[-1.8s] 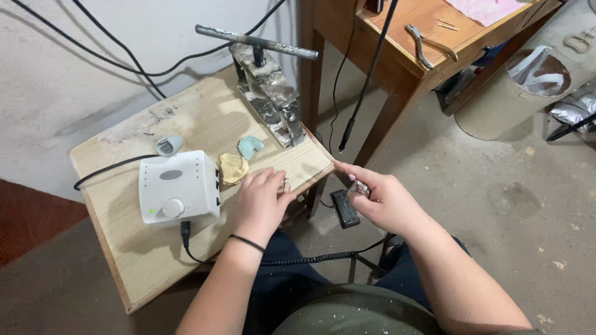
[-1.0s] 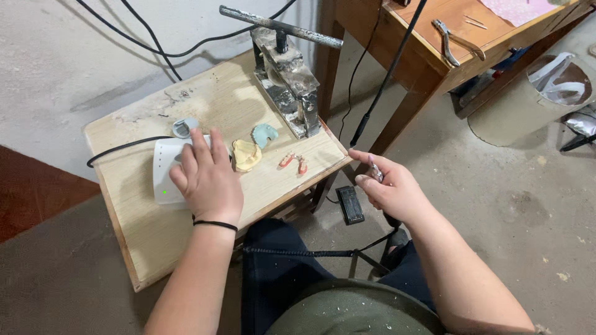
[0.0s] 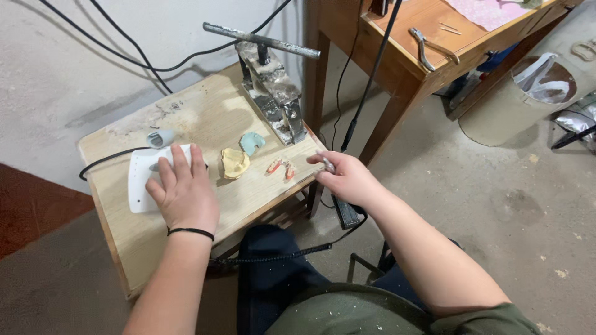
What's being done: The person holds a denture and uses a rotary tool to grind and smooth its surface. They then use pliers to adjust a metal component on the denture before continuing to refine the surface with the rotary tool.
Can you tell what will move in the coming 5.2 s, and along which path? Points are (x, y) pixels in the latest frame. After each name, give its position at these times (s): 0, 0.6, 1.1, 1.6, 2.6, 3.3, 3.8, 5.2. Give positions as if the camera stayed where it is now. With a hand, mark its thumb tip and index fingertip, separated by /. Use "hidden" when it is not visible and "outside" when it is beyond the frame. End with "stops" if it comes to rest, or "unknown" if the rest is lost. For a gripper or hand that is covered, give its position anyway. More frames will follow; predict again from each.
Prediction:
black corded rotary handpiece: (331, 168) (280, 153) (273, 136) (282, 140) (303, 152) (303, 152) (303, 152) (286, 149)
pink-tipped grinding bur: (319, 154) hidden hidden hidden (279, 119) (279, 119) (279, 119) (262, 128)
left hand: (195, 185)/(196, 149) (242, 163)/(246, 152) (252, 169)/(245, 148) (327, 174)/(323, 150) (434, 137)/(428, 124) (420, 155)/(422, 136) (413, 137)/(417, 121) (269, 159)/(263, 155)
right hand: (318, 177)/(310, 163) (278, 158)/(271, 139) (274, 146)/(272, 139) (342, 158)/(339, 156) (473, 44)/(479, 35) (454, 35)/(466, 43) (454, 64)/(457, 67) (295, 168)/(299, 148)

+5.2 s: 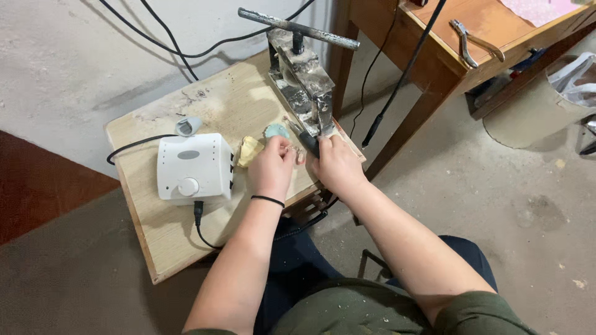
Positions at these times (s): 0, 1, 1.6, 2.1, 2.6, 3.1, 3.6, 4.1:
black corded rotary handpiece: (309, 142) (331, 179) (359, 225) (381, 202) (376, 196) (363, 188) (362, 191) (369, 192)
pink-tipped grinding bur: (287, 120) (303, 141) (327, 196) (307, 132) (303, 138) (301, 143) stops
metal bur with pale tip: (296, 172) (296, 172) (296, 172) (296, 172) (303, 167) (311, 161) (322, 153) (346, 166)
left hand: (293, 152)/(288, 148) (355, 186)/(348, 163) (371, 242)/(391, 212) (312, 137)/(309, 140) (302, 150)/(300, 152) (292, 162)/(292, 168) (329, 156)/(327, 145) (344, 153)/(338, 149)
right hand: (318, 162)/(323, 142) (337, 207)/(336, 185) (341, 256)/(344, 241) (366, 234)/(372, 222) (360, 225)/(367, 214) (347, 214)/(352, 207) (353, 207)/(352, 184) (359, 206)/(359, 186)

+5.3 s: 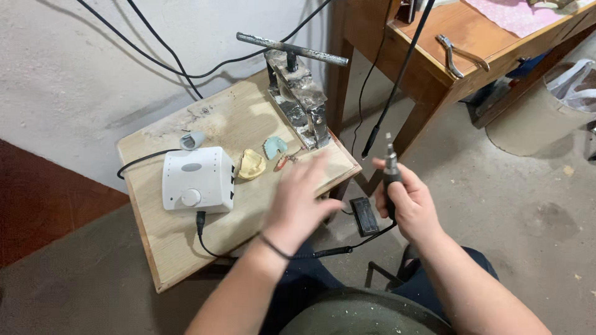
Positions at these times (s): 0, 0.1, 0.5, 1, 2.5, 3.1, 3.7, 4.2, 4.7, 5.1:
pink partial denture with metal clasps: (285, 162) (285, 162) (285, 162) (285, 162) (394, 205) (382, 206) (374, 210) stops
black corded rotary handpiece: (392, 179) (397, 177) (391, 181) (399, 196) (424, 213) (427, 202) (406, 206) (399, 205) stops
metal bur with pale tip: (388, 138) (396, 133) (391, 138) (400, 155) (456, 160) (439, 186) hidden hidden hidden hidden
left hand: (340, 198)/(324, 144) (285, 187)/(270, 144) (217, 187)/(213, 159) (234, 180)/(227, 161) (402, 216)/(395, 171) (377, 221)/(377, 177) (365, 224)/(378, 182) (362, 218)/(382, 182) (362, 220)/(382, 185) (363, 217)/(382, 187)
right hand: (394, 179)/(373, 170) (387, 183)/(377, 163) (377, 186)/(374, 179) (385, 194)/(381, 201) (401, 205)/(398, 207) (405, 206)/(401, 189) (392, 221)/(406, 210) (391, 220)/(376, 212) (386, 218)/(386, 215) (385, 218)/(387, 219)

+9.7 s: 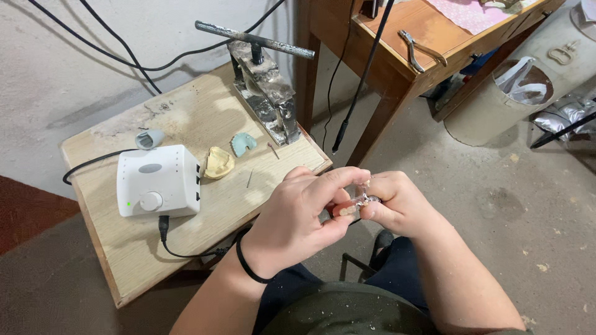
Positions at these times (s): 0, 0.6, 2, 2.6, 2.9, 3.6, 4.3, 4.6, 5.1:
pink partial denture with metal clasps: (352, 202) (351, 202) (346, 180) (351, 189) (349, 190) stops
black corded rotary handpiece: (372, 199) (372, 198) (383, 181) (368, 183) stops
left hand: (345, 210)/(365, 180) (344, 211)/(364, 180) (345, 195)/(352, 150) (348, 194)/(365, 158) (344, 197)/(363, 160) (339, 202)/(359, 162) (343, 205)/(355, 160) stops
right hand: (364, 213)/(365, 212) (364, 211)/(360, 211) (364, 188)/(361, 180) (352, 193)/(377, 188) (352, 195)/(373, 186) (349, 198)/(371, 190) stops

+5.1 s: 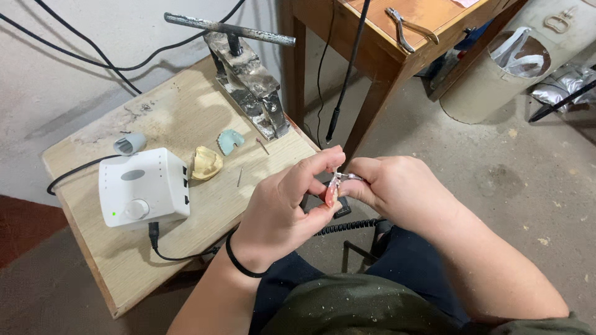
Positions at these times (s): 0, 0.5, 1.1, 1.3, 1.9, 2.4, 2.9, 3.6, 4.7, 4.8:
black corded rotary handpiece: (353, 177) (352, 177) (359, 177) (360, 178) (356, 176) (356, 176) (380, 189) (383, 191) (363, 194) (365, 195)
metal bur with pale tip: hidden hidden (338, 174) (340, 175) hidden hidden (383, 175) hidden (375, 155) (379, 159)
left hand: (331, 203)/(338, 156) (328, 201)/(334, 156) (330, 200)/(328, 161) (328, 190)/(332, 165) (325, 190)/(337, 167) (325, 191)/(332, 167) (345, 205)/(319, 169) (329, 180)/(332, 158) (345, 205)/(345, 149) (346, 212)/(349, 153)
right hand: (339, 190)/(362, 185) (338, 191)/(366, 186) (340, 185)/(372, 185) (341, 187)/(377, 185) (341, 184)/(373, 184) (339, 185)/(376, 184) (345, 198)/(335, 189) (347, 186)/(349, 169) (335, 189)/(334, 185) (333, 192)/(335, 189)

